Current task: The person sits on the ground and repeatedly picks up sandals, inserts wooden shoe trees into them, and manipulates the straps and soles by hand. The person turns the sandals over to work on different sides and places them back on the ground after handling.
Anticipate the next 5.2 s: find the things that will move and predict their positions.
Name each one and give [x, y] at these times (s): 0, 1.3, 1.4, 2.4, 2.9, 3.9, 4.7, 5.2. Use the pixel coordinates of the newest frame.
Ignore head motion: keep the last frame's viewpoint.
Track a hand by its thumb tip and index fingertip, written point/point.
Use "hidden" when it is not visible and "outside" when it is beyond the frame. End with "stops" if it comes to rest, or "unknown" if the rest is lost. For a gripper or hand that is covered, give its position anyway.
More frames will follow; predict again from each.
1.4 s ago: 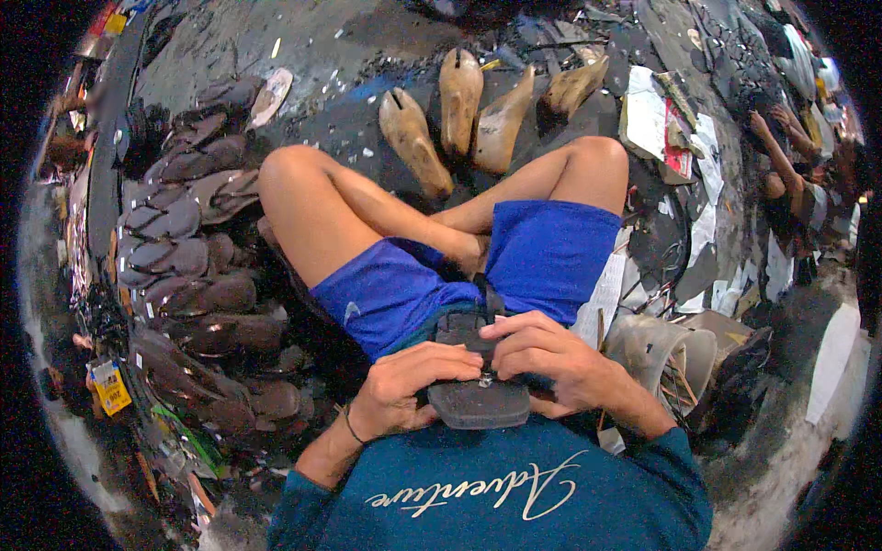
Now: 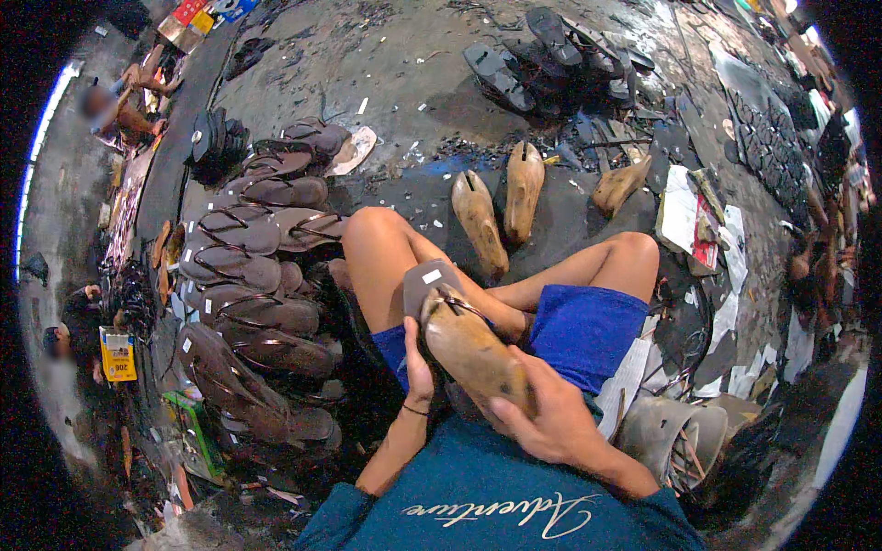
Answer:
brown flip-flop sandal: [444, 324] [429, 287] [441, 263] [435, 315] [418, 253] [513, 358] [427, 251] [429, 289]
wooden shoe last: [475, 355] [454, 306] [464, 278] [433, 358] [452, 293] [561, 395] [528, 331] [560, 221]
left hand: [407, 317]/[451, 303] [411, 299]/[444, 278] [432, 287]/[450, 268] [460, 350]/[448, 295] [491, 368]/[396, 258] [485, 418]/[498, 429] [387, 230]/[436, 216] [431, 300]/[397, 251]
right hand: [500, 401]/[517, 353] [458, 350]/[486, 300] [467, 336]/[498, 286] [488, 386]/[462, 389] [481, 402]/[506, 314] [589, 434]/[543, 388] [546, 349]/[544, 323] [452, 230]/[447, 190]

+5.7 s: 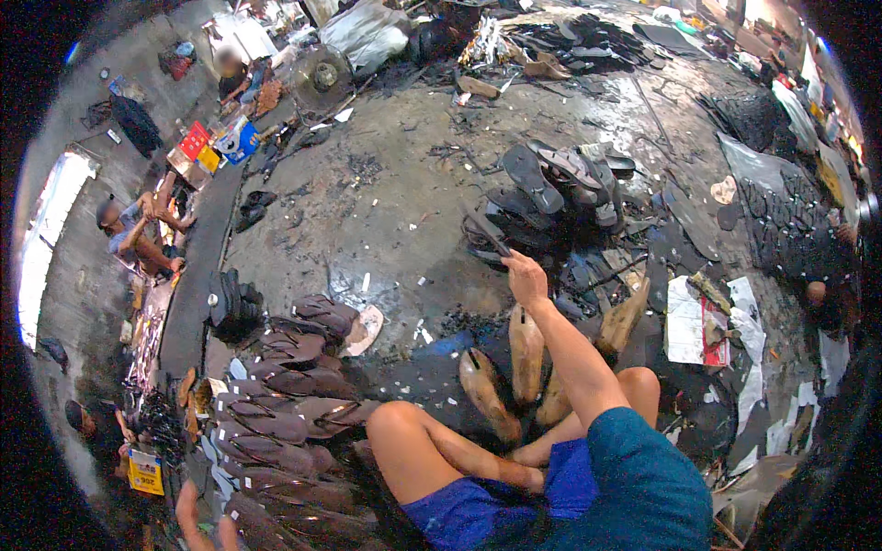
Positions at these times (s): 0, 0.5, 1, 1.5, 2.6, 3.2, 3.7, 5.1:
brown flip-flop sandal: [348, 541] outside stops
wooden shoe last: [622, 321] [622, 321] [622, 321] [622, 321] [470, 510] [468, 456] [446, 464] [477, 510]
brown flip-flop sandal: [491, 236] [452, 443] outside [474, 517] [449, 502] [446, 460] [424, 451] [445, 504]
left hand: [232, 526]/[192, 493] [448, 437]/[431, 415] outside/[511, 550] [463, 498]/[453, 473] [424, 490]/[472, 462] [460, 463]/[475, 436] [438, 456]/[437, 433] outside/[442, 486]
right hand: [502, 274]/[502, 255] [515, 488]/[512, 453] outside [576, 318]/[601, 296] [487, 537]/[502, 498] [483, 520]/[499, 477] [476, 544]/[491, 486] outside/[508, 496]

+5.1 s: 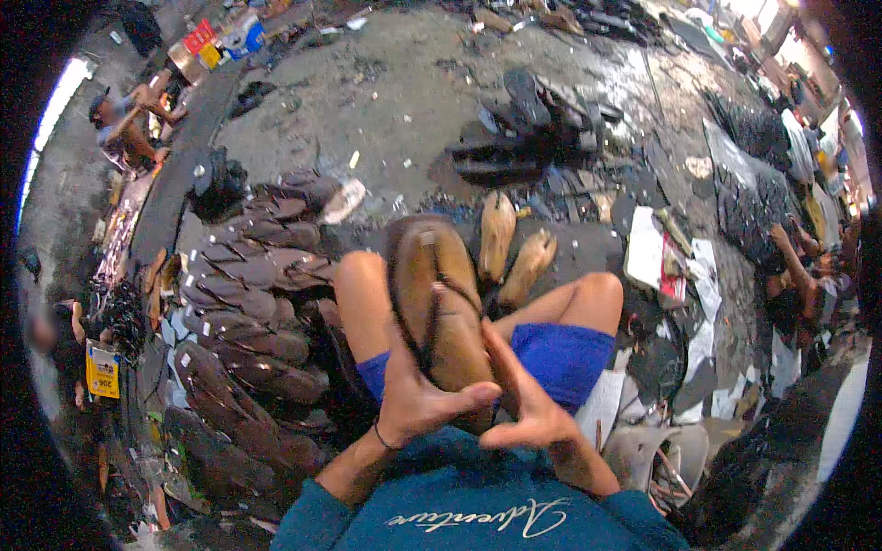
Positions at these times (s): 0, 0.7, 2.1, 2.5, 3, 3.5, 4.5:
wooden shoe last: [452, 324] [537, 418] [504, 287] [578, 233] stops
brown flip-flop sandal: [425, 303] [504, 386] [382, 232] [334, 219] stops
dark flip-flop sandal: [493, 149] [493, 149] [493, 149] [493, 149] [458, 172] [494, 263] [473, 175]
dark flip-flop sandal: [500, 171] [500, 171] [500, 171] [500, 171] [469, 192] [507, 312] [463, 433]
left hand: [495, 384]/[421, 297] [470, 432]/[466, 455] [344, 211]/[360, 208] [296, 246]/[294, 235] [415, 272]/[403, 249] [479, 272]/[477, 245] [454, 460]/[466, 420]
right hand: [477, 432]/[479, 332] [584, 435]/[526, 393] [518, 302]/[517, 283] [536, 209]/[538, 200] [483, 202]/[483, 183] [528, 314]/[533, 287] [499, 465]/[478, 428]

